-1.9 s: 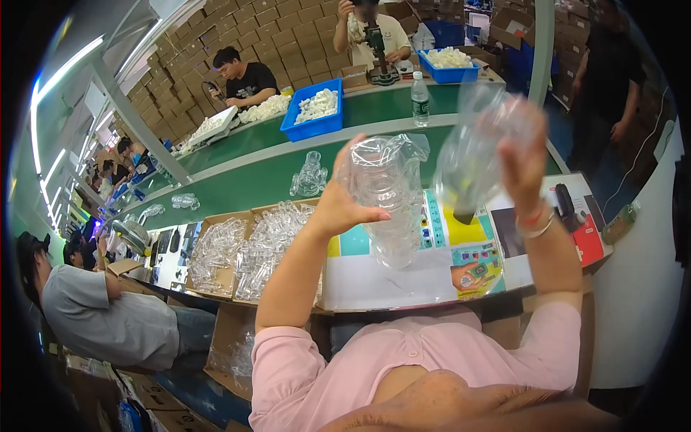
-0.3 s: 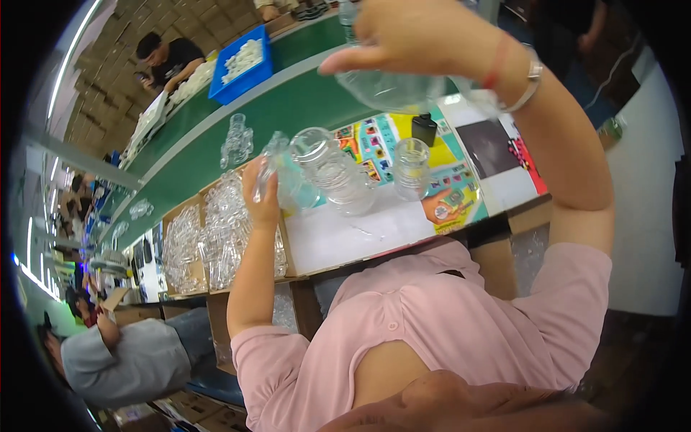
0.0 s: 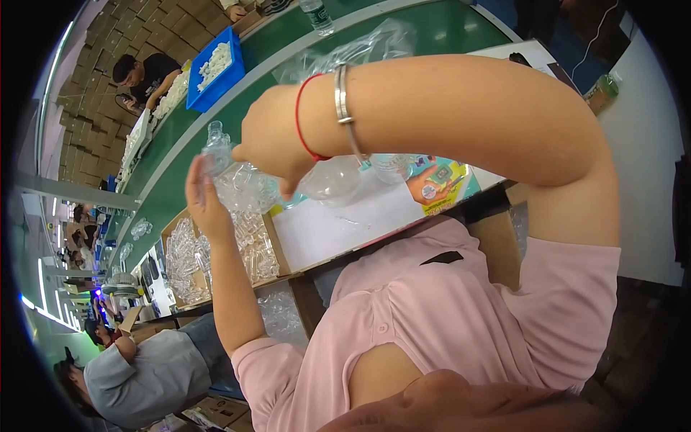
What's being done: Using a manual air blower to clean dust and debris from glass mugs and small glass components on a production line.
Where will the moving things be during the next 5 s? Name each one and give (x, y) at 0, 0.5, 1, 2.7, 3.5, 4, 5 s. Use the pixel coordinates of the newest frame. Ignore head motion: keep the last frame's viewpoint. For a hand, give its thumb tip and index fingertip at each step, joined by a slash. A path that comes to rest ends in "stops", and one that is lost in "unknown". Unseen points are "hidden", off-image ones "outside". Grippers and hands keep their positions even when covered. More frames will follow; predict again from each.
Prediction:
clear glass mug body: (393, 166) (393, 166) (393, 166) (376, 157) (354, 190) (356, 149) (347, 151)
clear glass mug body: (243, 181) (213, 93) hidden (321, 119) stops
clear plastic bag: (351, 52) (414, 24) hidden hidden hidden hidden hidden
clear plastic bag: (235, 178) (270, 157) (166, 218) (281, 324) (273, 315) hidden hidden
black squeeze bottle with nozzle: (392, 106) (392, 106) (392, 106) (392, 106) (392, 106) (392, 106) (422, 95)
left hand: (209, 175)/(209, 159) (262, 185)/(233, 152) (160, 217)/(154, 209) (322, 326)/(316, 317) (280, 314)/(262, 315) (231, 323)/(220, 325) (233, 254)/(222, 248)
right hand: (291, 181)/(259, 151) (171, 45)/outside unknown

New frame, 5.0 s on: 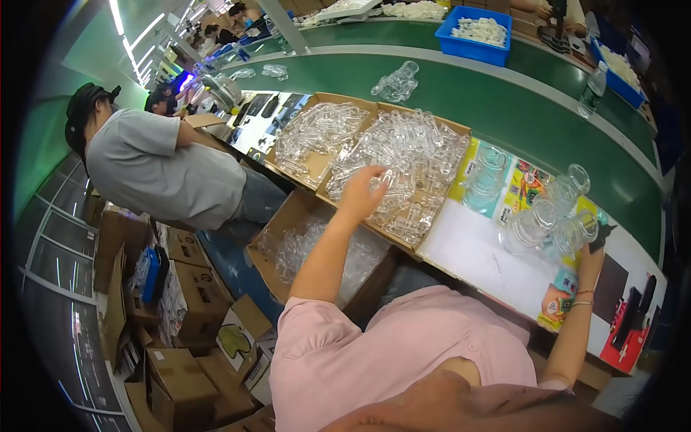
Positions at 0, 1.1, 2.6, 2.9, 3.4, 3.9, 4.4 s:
black squeeze bottle with nozzle: (597, 234) (618, 309) (567, 319) (557, 329) (556, 332) (554, 341) (538, 365)
small glass stem with ball end: (378, 181) (404, 192) (520, 284) (521, 288) (523, 291) (519, 288) (511, 306)
left hand: (381, 181)/(378, 166) (396, 189)/(389, 162) (487, 295)/(489, 276) (486, 299)/(488, 282) (487, 301)/(491, 287) (485, 298)/(494, 292) (485, 309)/(491, 283)
right hand: (586, 239)/(592, 235) (602, 310)/(626, 297) (579, 335)/(587, 294) (559, 341)/(579, 307) (556, 342)/(575, 312) (545, 347)/(573, 322) (514, 390)/(553, 363)

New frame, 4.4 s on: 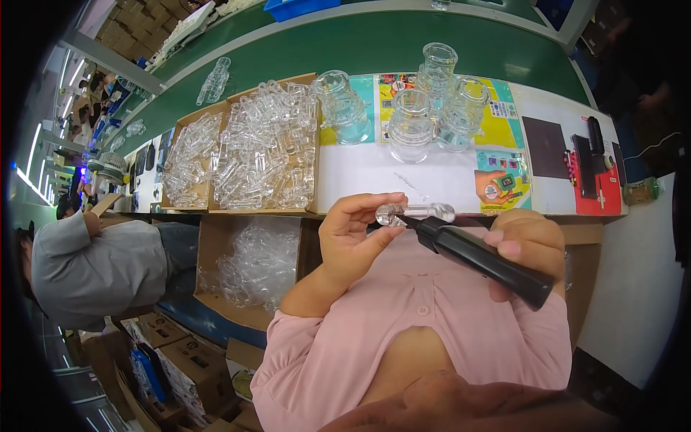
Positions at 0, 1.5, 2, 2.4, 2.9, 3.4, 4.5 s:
black squeeze bottle with nozzle: (484, 262) (499, 172) (518, 158) (515, 154) (499, 170) (494, 217) (476, 260)
small glass stem with ball end: (416, 213) (400, 197) (383, 150) (372, 158) stops
small glass stem with ball end: hidden hidden hidden (252, 191) (391, 177) (418, 176) (409, 189)
left hand: (399, 230)/(384, 201) (393, 211)/(379, 190) (384, 157)/(376, 139) (263, 189)/(252, 178) (378, 201)/(364, 170) (406, 214)/(386, 189) (398, 215)/(393, 195)
right hand: (475, 304)/(501, 251) (529, 165)/(513, 143) (537, 148)/(526, 140) (537, 145)/(523, 136) (533, 159)/(508, 140) (508, 247)/(514, 187) (468, 295)/(493, 253)

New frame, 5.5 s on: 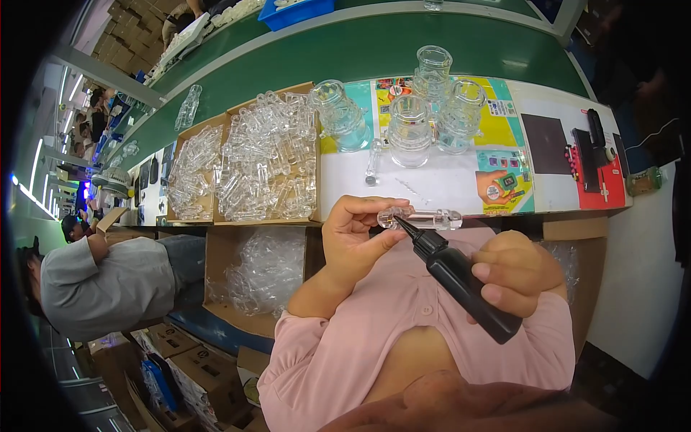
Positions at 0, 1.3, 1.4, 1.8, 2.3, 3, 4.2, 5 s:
clear glass mug body: (410, 131) (410, 131) (410, 131) (410, 131) (410, 131) (412, 134) (436, 211) (321, 214)
black squeeze bottle with nozzle: (468, 286) (558, 139) (553, 137) (550, 147) stops
small glass stem with ball end: (420, 219) (432, 201) (442, 201) (450, 200) (459, 207) (480, 191) (469, 183) (359, 242)
left hand: (402, 235)/(382, 207) (426, 193)/(421, 174) (436, 189)/(434, 175) (445, 187)/(444, 177) (455, 199)/(449, 193) (425, 166)/(385, 136) (419, 266)/(397, 184) (374, 271)/(369, 215)
right hand: (475, 289)/(486, 287) (556, 144)/(564, 134) (548, 141)/(559, 131) (540, 150)/(555, 143) (515, 209)/(527, 173) (497, 180)/(491, 158) (519, 228)/(485, 154) (386, 231)/(383, 163)

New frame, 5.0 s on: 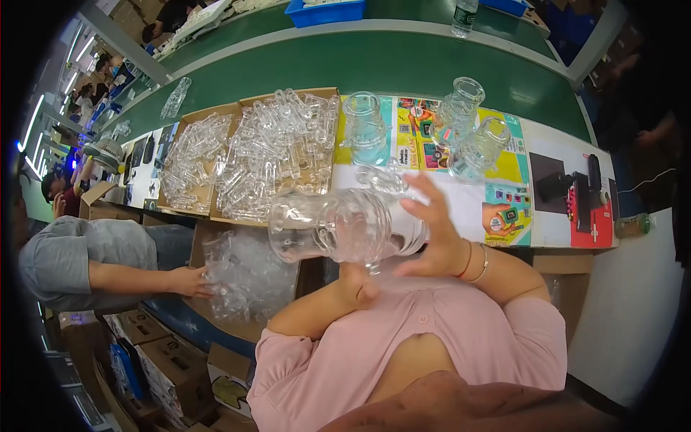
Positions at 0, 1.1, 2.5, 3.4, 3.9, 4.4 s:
clear glass mug body: (345, 226) (359, 206) (453, 337) (433, 248) (259, 25) (313, 50)
small glass stem with ball end: (379, 179) (421, 213) hidden (424, 186) (294, 33) (327, 62)
small glass stem with ball end: (373, 257) (334, 244) hidden hidden hidden hidden
left hand: (387, 289)/(385, 231) (368, 261)/(346, 199) (411, 341)/(434, 310) (392, 267)/(398, 265) (283, 63)/(253, 49) (317, 61)/(298, 47)
right hand: (412, 252)/(421, 186) (428, 225)/(420, 202) (484, 314)/(429, 289) (442, 225)/(444, 212) (460, 232)/(459, 217) (459, 234)/(459, 226)

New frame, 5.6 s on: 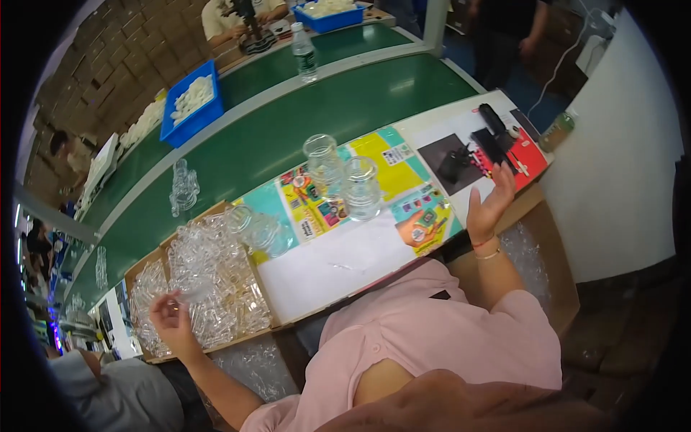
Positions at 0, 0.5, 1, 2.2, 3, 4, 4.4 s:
black squeeze bottle with nozzle: (453, 164) (467, 162) (398, 215) (472, 265) (362, 314) (371, 315) (376, 330)
small glass stem with ball end: (186, 299) (331, 281) (388, 266) (350, 307) (328, 291) (339, 291) (333, 296)
left hand: (179, 302)/(168, 292) (331, 285)/(324, 267) (387, 277)/(383, 255) (346, 319)/(341, 302) (332, 318)/(303, 318) (343, 324)/(319, 324) (338, 318)/(323, 321)
right hand: (468, 189)/(495, 170) (454, 175)/(462, 159) (399, 223)/(400, 208) (475, 278)/(479, 227) (414, 288)/(384, 233) (404, 294)/(389, 259) (403, 313)/(395, 279)

